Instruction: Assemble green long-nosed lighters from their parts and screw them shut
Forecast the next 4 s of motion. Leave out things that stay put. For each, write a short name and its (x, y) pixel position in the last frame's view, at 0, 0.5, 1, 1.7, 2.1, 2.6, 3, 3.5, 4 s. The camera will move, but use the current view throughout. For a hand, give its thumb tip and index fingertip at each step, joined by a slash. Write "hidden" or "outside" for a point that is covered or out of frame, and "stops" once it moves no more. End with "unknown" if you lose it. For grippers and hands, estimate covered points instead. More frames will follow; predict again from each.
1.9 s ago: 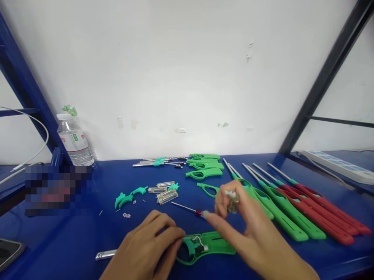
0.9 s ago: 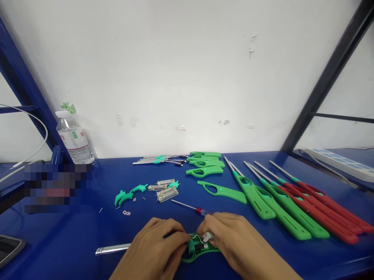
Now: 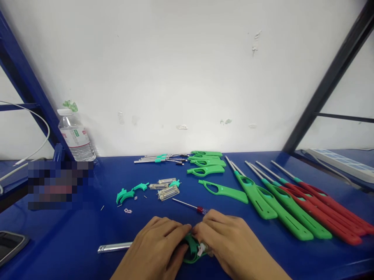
clear lighter fuel tank: (204, 248) (203, 248) (200, 251) (207, 222) (202, 225) (202, 225) (202, 225) (202, 224) (201, 228)
left hand: (177, 242)/(194, 232) (176, 242)/(193, 225) (171, 238)/(193, 219) (178, 227)/(194, 225) stops
right hand: (198, 228)/(204, 251) (199, 228)/(203, 251) (200, 226)/(195, 246) (211, 222)/(200, 228) (199, 225)/(194, 228) (201, 224)/(193, 225) (200, 226)/(192, 227) (201, 225)/(193, 224) (200, 229)/(193, 225)

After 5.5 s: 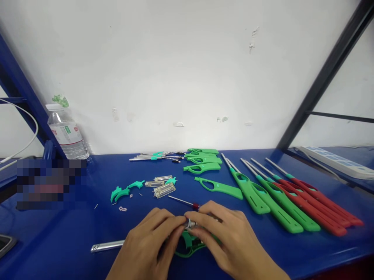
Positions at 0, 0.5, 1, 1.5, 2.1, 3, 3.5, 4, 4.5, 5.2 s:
clear lighter fuel tank: (194, 225) (194, 226) (192, 227) (192, 228) (192, 228) (205, 219) (210, 226) (210, 226) (209, 225) (208, 230)
left hand: (176, 225)/(189, 224) (174, 224)/(184, 232) (175, 225)/(185, 232) (175, 228)/(186, 234) (176, 227)/(187, 234) (175, 230)/(190, 220) (166, 230)/(188, 230) (166, 230)/(188, 225) (182, 245)/(189, 233) (181, 247)/(188, 233)
right hand: (196, 225)/(186, 217) (198, 226)/(186, 217) (197, 230)/(185, 221) (197, 231)/(184, 221) (196, 231)/(185, 223) (198, 221)/(193, 217) (203, 229)/(198, 227) (205, 228)/(199, 228) (207, 225)/(199, 226) (206, 229)/(197, 230)

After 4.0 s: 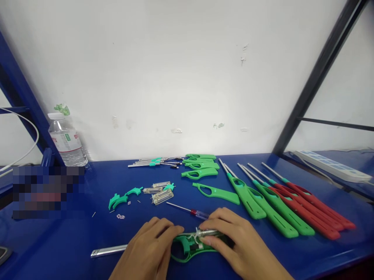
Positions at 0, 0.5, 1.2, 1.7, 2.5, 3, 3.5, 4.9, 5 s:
green lighter cover half: (217, 193) (217, 193) (217, 193) (217, 193) (215, 192) (219, 198) (219, 197) (195, 241) (195, 241)
left hand: (164, 238)/(186, 232) (180, 253)/(187, 240) (179, 255)/(186, 240) (179, 254)/(187, 239) (178, 255)/(188, 239) (181, 245)/(188, 229) (156, 223)/(170, 207) (166, 234)/(175, 241) (165, 234)/(175, 243)
right hand: (203, 235)/(197, 235) (205, 231)/(197, 233) (204, 236)/(194, 236) (205, 234)/(192, 236) (225, 206)/(215, 193) (226, 205)/(218, 197) (230, 205)/(218, 194) (210, 257)/(190, 239) (211, 257)/(190, 240)

